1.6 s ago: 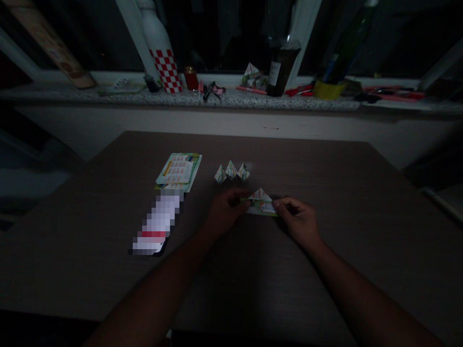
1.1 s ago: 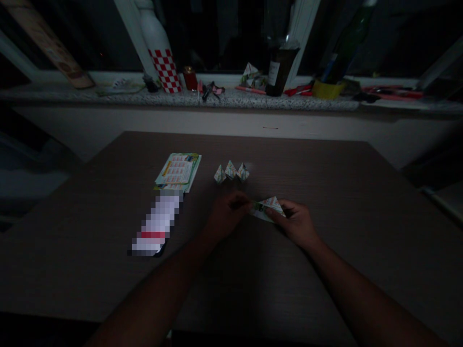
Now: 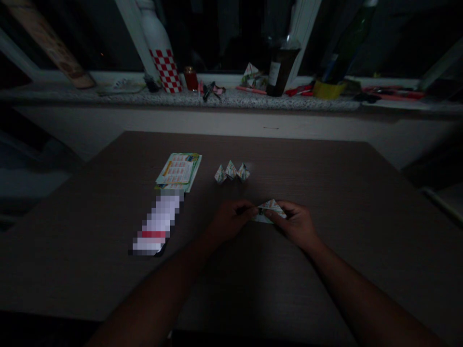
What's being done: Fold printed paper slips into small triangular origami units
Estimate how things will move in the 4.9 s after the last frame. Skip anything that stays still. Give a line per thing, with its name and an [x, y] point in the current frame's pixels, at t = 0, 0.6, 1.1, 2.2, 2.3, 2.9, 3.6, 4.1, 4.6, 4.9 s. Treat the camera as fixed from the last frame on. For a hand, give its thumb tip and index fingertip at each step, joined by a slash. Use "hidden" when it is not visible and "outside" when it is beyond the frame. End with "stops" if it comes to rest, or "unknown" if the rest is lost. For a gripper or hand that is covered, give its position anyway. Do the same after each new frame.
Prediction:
folded printed paper triangle: [270, 211] [270, 214] [270, 215] [269, 215] [269, 215] [270, 213] [272, 214] [259, 213] [263, 210] [260, 212]
left hand: [257, 210]/[257, 216] [259, 210]/[253, 221] [259, 211]/[250, 226] [259, 209]/[247, 227] [258, 210]/[246, 227] [253, 207]/[248, 218] [254, 207]/[249, 217] [255, 218]/[260, 215] [253, 221]/[254, 206] [250, 222]/[251, 209]
right hand: [266, 212]/[264, 211] [267, 214]/[264, 212] [267, 215]/[264, 213] [266, 216]/[264, 213] [266, 216]/[264, 213] [268, 213]/[265, 209] [278, 210]/[270, 202] [270, 212]/[264, 211] [271, 205]/[268, 203] [269, 210]/[267, 206]

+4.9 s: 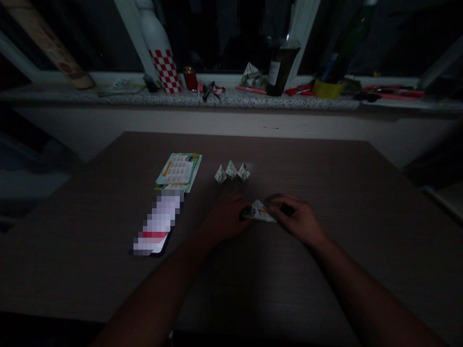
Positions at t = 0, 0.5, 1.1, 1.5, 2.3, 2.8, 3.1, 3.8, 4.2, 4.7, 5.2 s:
folded printed paper triangle: [260, 212] [257, 212] [256, 209] [256, 209] [264, 212] [269, 206] [271, 209] [270, 213] [269, 214] stops
left hand: [251, 221]/[251, 209] [250, 222]/[251, 215] [251, 220]/[251, 221] [253, 212]/[252, 215] [256, 218]/[255, 219] [258, 211]/[253, 199] [267, 214]/[269, 215] [266, 213]/[263, 222] [261, 207]/[260, 214] [226, 200]/[217, 196] [223, 202]/[209, 198]
right hand: [270, 210]/[268, 206] [266, 223]/[259, 218] [268, 223]/[261, 219] [266, 215]/[259, 211] [263, 220]/[260, 204] [270, 208]/[275, 201] [271, 208]/[279, 204] [268, 211]/[277, 210] [266, 214]/[273, 210] [267, 216]/[272, 204] [266, 217]/[270, 204]

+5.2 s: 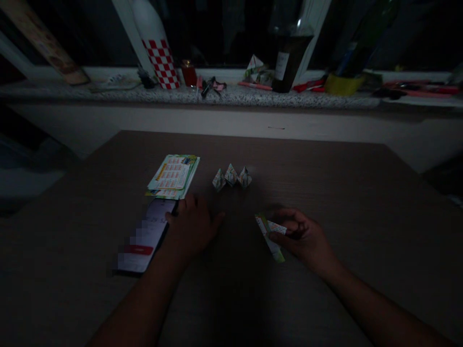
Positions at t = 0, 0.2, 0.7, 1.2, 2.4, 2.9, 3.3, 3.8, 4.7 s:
folded printed paper triangle: [271, 233] [271, 234] [272, 234] [270, 236] [265, 249] [271, 242] [277, 228] [284, 219] [283, 220]
left hand: [221, 213]/[206, 207] [224, 215]/[210, 209] [267, 236]/[267, 234] [258, 221]/[260, 231] [263, 226]/[263, 234] [265, 232]/[266, 241] [269, 237]/[269, 246] [268, 232]/[267, 239] [268, 235]/[272, 231]
right hand: [270, 235]/[275, 218] [270, 235]/[275, 218] [270, 234]/[275, 218] [268, 238]/[272, 221] [264, 242]/[271, 249] [270, 230]/[271, 234] [279, 219]/[279, 222] [287, 211]/[288, 214] [285, 213]/[291, 222]

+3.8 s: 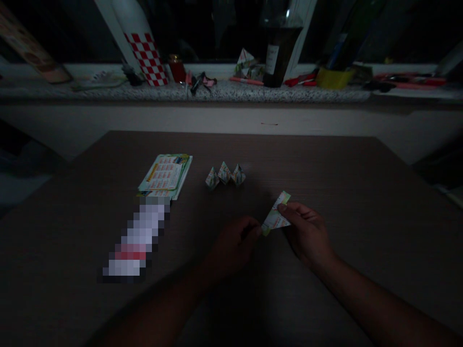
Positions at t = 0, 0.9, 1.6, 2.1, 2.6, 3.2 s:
folded printed paper triangle: [277, 216] [276, 216] [263, 210] [262, 211] [261, 211] [253, 217]
left hand: [261, 230]/[261, 237] [262, 233]/[266, 228] [248, 218]/[247, 218] [251, 220]/[249, 219] [253, 220]/[257, 220] [261, 218]/[267, 224]
right hand: [280, 207]/[281, 210] [279, 209]/[285, 219] [291, 201]/[287, 210] [274, 214]/[274, 216] [273, 214]/[272, 215] [266, 220]/[265, 220]

